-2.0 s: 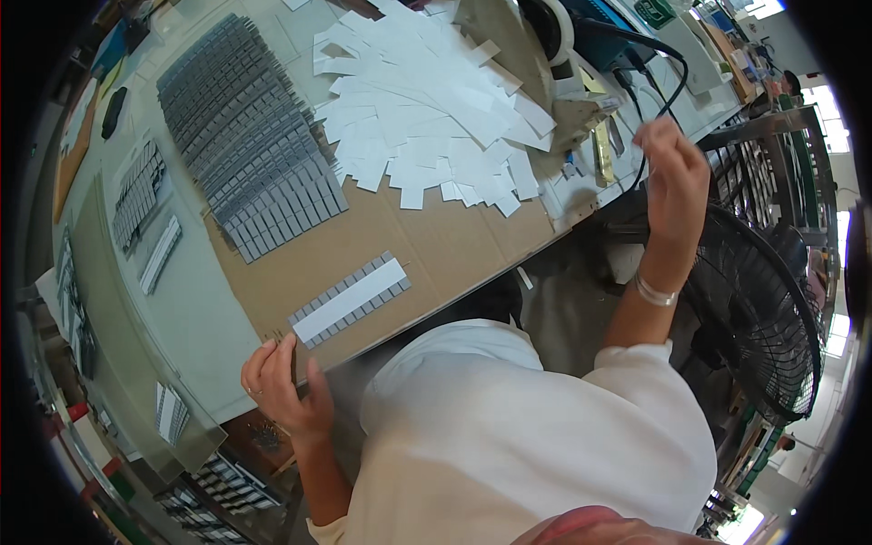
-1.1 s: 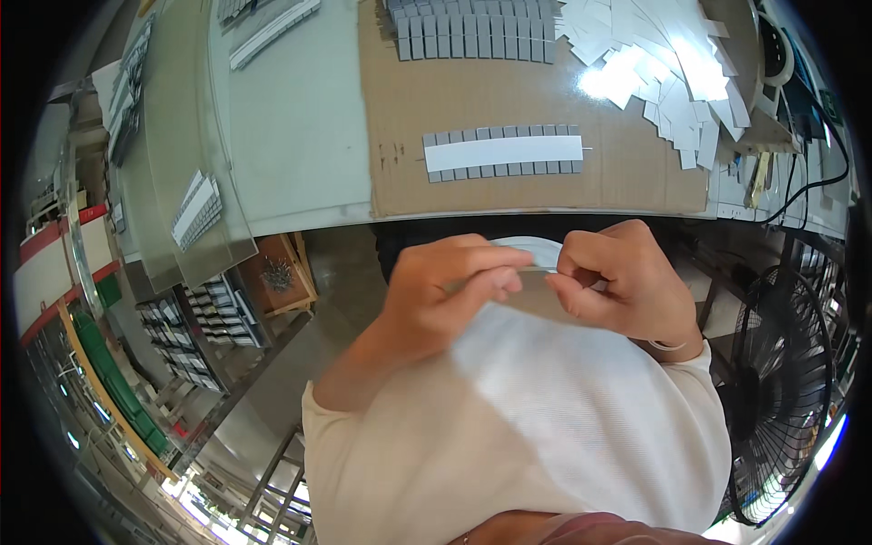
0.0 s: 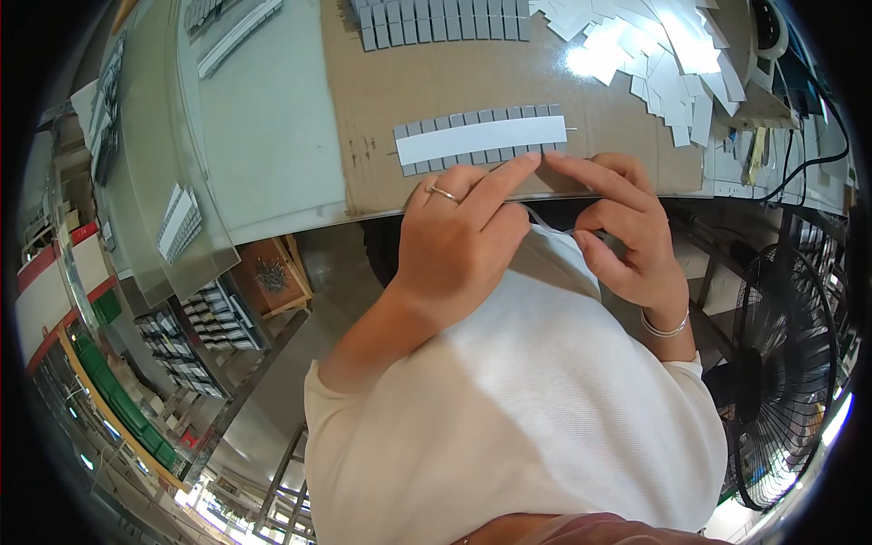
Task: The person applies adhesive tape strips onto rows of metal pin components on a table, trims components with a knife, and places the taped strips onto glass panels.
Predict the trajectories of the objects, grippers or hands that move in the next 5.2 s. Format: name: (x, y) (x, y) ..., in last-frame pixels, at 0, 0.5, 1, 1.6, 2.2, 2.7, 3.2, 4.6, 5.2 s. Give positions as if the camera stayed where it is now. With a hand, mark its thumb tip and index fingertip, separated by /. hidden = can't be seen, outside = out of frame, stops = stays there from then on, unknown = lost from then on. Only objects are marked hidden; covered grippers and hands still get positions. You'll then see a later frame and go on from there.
grey pin row with white backing strip: (481, 138) (481, 138) (481, 138) (481, 138) (481, 138) (481, 138) (490, 126) (196, 218) hidden
thin clear adhesive tape strip: (548, 225) (548, 226) (545, 226) (502, 198) (488, 152) hidden hidden hidden hidden
left hand: (511, 227)/(511, 223) (510, 227)/(509, 223) (488, 252)/(466, 253) (439, 231)/(430, 228) (414, 167)/(406, 171) (446, 176)/(442, 146) (422, 207)/(411, 165) (168, 254)/(158, 256) (182, 99)/(164, 42)
right hand: (584, 234)/(594, 231) (588, 238)/(595, 234) (614, 205)/(610, 196) (582, 160)/(593, 152) (559, 138)/(575, 140) (609, 169)/(611, 133) unknown

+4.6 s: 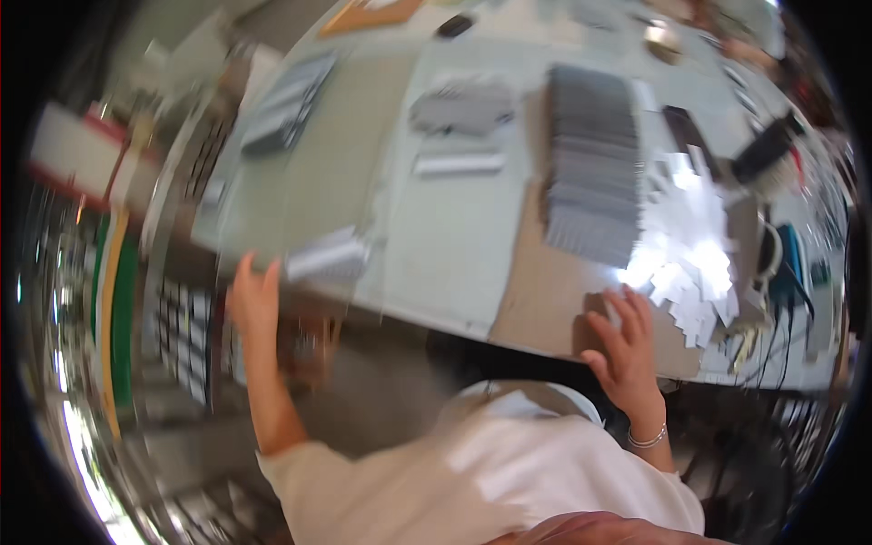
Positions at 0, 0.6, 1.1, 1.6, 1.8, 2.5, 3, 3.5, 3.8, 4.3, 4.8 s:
left hand: (284, 261)/(269, 254) (445, 191)/(465, 147) outside (546, 12)/outside (548, 20)/(570, 2) (561, 22)/outside outside outside outside outside (584, 1)/outside
right hand: (586, 351)/(596, 316) (574, 341)/(583, 317) (479, 361)/(455, 352) unknown

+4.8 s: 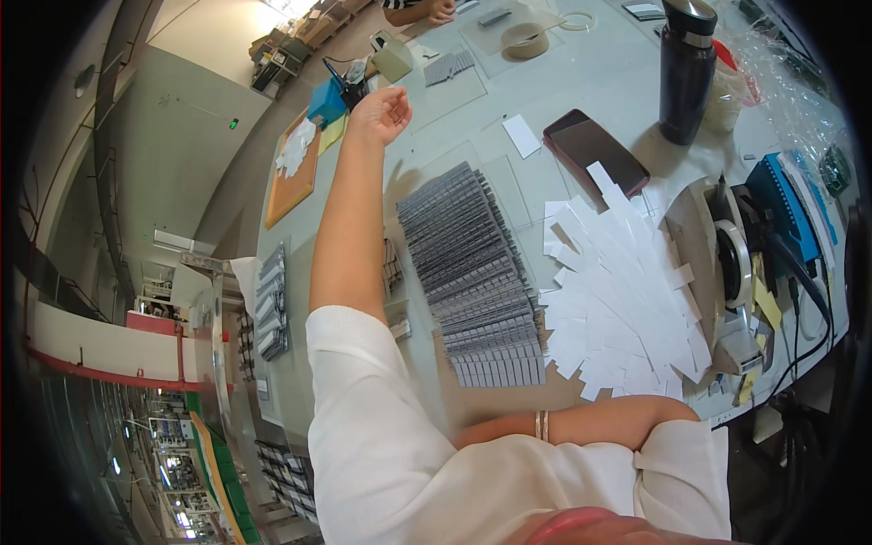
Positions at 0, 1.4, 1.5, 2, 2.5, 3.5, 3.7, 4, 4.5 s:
left hand: (401, 87)/(398, 87) (405, 88)/(408, 67) (436, 143)/(464, 106) outside/(612, 540) unknown

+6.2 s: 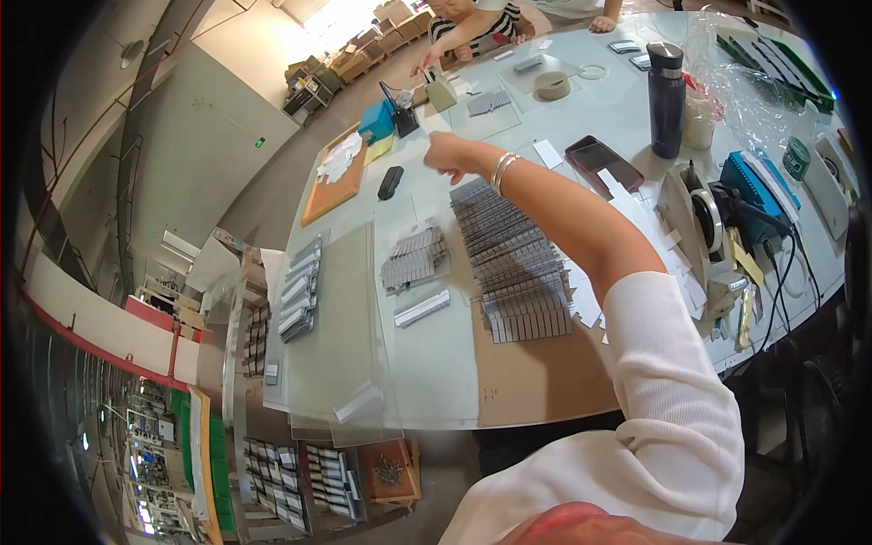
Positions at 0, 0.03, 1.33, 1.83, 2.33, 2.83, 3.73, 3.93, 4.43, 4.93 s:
bare grey pin row: (529, 324) (529, 324) (529, 324) (529, 324) (529, 324) (548, 363) (560, 378) stops
white paper strip: hidden hidden hidden hidden hidden hidden (641, 279) (675, 243) (667, 264) (673, 286)
left hand: (444, 474)/(446, 474) (444, 473)/(446, 473) (507, 418)/(504, 416) (476, 443)/(473, 440) (504, 487)/(514, 473) (531, 423)/(537, 414) (554, 413)/(555, 395) (554, 414)/(556, 398) (557, 414)/(559, 398) (549, 424)/(551, 409)

